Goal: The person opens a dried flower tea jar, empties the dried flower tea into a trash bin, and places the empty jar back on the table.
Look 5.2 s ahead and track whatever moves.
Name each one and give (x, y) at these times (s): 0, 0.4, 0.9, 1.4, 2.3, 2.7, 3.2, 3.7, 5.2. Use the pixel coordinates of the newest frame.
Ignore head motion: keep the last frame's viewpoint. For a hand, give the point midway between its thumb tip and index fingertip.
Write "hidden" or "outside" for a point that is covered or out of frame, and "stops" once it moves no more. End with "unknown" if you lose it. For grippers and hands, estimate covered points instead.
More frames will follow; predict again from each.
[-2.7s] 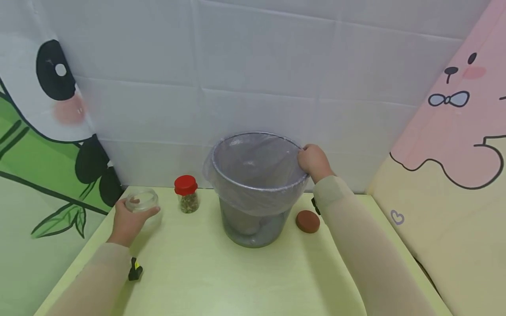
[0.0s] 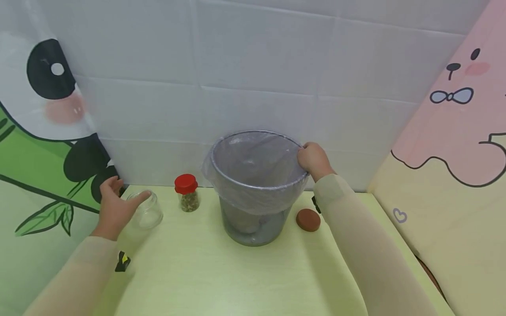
small clear jar of dried flower tea: (188, 198) (188, 198) (188, 198) (188, 198) (188, 198) (188, 199) (188, 199) (188, 200) (194, 209)
red screw lid: (186, 183) (186, 183) (186, 183) (186, 183) (186, 183) (185, 184) (185, 184) (185, 184) (193, 194)
left hand: (127, 184) (138, 176) (156, 192) (161, 203) (173, 190) (176, 188) (180, 189) (186, 191) (194, 203)

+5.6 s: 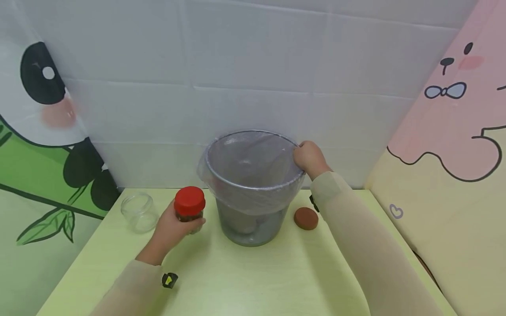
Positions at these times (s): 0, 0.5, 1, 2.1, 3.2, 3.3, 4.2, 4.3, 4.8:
small clear jar of dried flower tea: (191, 218) (197, 226) (204, 231) (210, 235) (223, 234) (221, 233) (233, 238) (235, 239) (238, 247)
red screw lid: (190, 200) (199, 208) (210, 216) (218, 221) (236, 221) (233, 220) (247, 227) (246, 228) (248, 236)
left hand: (192, 208) (201, 219) (211, 227) (217, 231) (229, 230) (228, 230) (235, 234) (236, 236) (238, 243)
right hand: (290, 152) (289, 151) (290, 152) (294, 150) (286, 181) (283, 187) (233, 218) (233, 220) (235, 227)

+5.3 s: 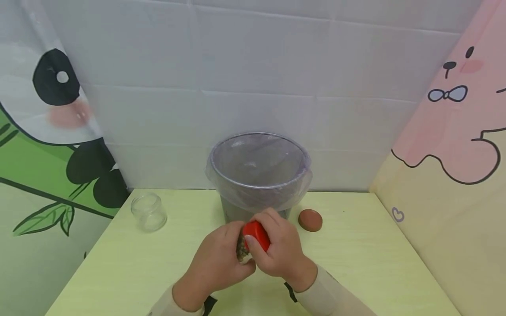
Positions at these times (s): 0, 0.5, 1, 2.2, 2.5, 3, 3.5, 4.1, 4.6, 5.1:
small clear jar of dried flower tea: (244, 248) (245, 250) (240, 261) (240, 252) (239, 262) (242, 256) (242, 252) (240, 247) (222, 254) (216, 249)
red screw lid: (256, 236) (259, 238) (258, 257) (254, 245) (255, 258) (264, 250) (268, 248) (295, 237) (316, 238) (331, 217)
left hand: (243, 243) (245, 245) (247, 262) (244, 255) (247, 267) (246, 264) (243, 260) (240, 255) (225, 261) (219, 252)
right hand: (243, 228) (246, 231) (244, 248) (237, 235) (238, 252) (249, 241) (252, 240) (279, 233) (300, 236) (314, 213)

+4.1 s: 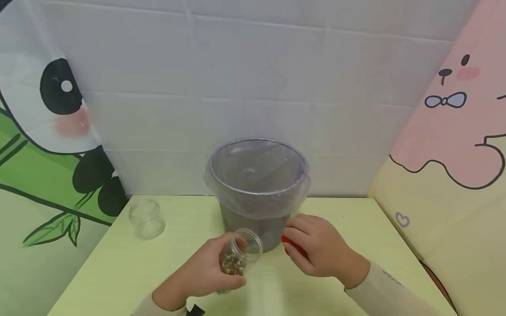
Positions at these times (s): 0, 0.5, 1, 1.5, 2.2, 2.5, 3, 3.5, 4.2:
small clear jar of dried flower tea: (239, 255) (221, 262) (215, 257) (214, 258) (217, 261) (221, 262) stops
red screw lid: (293, 244) (303, 250) (322, 226) (332, 220) (334, 221) (333, 228) hidden hidden (325, 236)
left hand: (239, 262) (223, 269) (218, 260) (218, 261) (221, 265) (224, 266) stops
right hand: (277, 240) (299, 242) (313, 219) (321, 209) (322, 216) (322, 224) (320, 230) (317, 228) (317, 219)

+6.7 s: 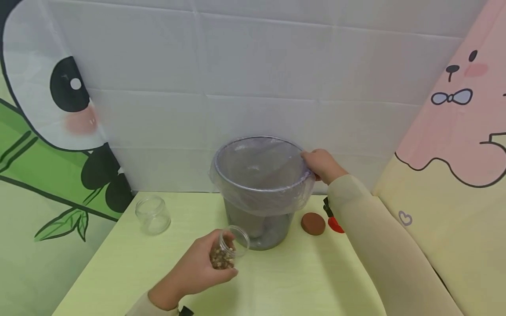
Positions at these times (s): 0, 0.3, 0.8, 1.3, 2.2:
small clear jar of dried flower tea: (228, 248) (226, 249) (221, 245) (214, 232) (199, 197)
left hand: (230, 253) (226, 252) (220, 248) (212, 235) (197, 205)

